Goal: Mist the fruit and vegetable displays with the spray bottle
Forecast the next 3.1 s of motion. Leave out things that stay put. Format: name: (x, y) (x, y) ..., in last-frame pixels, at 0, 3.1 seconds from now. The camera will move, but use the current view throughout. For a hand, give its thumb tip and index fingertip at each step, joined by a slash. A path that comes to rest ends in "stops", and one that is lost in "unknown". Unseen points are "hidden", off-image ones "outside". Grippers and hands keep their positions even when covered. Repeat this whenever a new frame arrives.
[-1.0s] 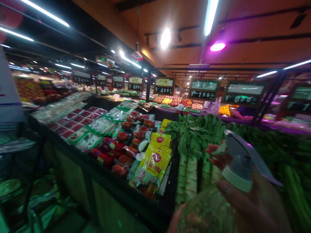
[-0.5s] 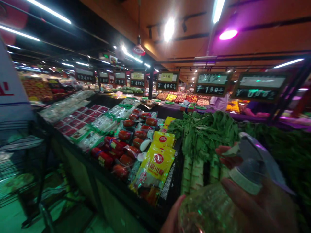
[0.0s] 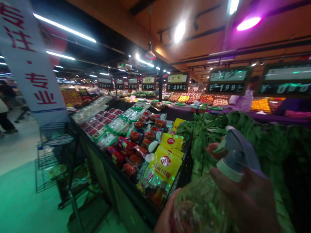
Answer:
clear plastic spray bottle: (214, 193) (162, 178)
right hand: (210, 163)/(212, 149) (149, 169)/(153, 132)

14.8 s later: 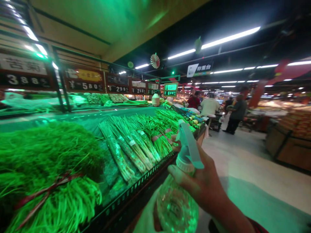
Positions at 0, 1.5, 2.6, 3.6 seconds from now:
clear plastic spray bottle: (182, 181) (141, 142) (145, 145) (147, 147)
left hand: (173, 217)/(170, 183) (140, 168)/(141, 150) (143, 170)/(144, 154) (144, 168)/(148, 149)
right hand: (173, 166)/(174, 137) (134, 130)/(140, 117) (139, 133)/(142, 122) (143, 136)/(149, 125)

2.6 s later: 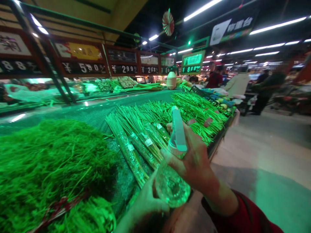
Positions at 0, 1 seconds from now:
clear plastic spray bottle: (174, 165) (180, 170)
left hand: (175, 213)/(169, 166) (180, 221)/(177, 166)
right hand: (165, 148)/(169, 125) (171, 152)/(178, 127)

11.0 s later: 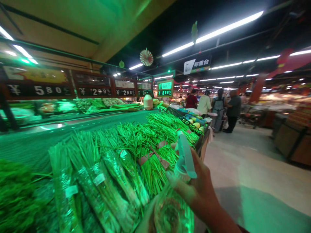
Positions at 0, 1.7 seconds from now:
clear plastic spray bottle: (178, 191) (212, 170)
left hand: (159, 202)/(171, 204) (209, 201)/(205, 178)
right hand: (172, 172)/(175, 146) (206, 157)/(210, 134)

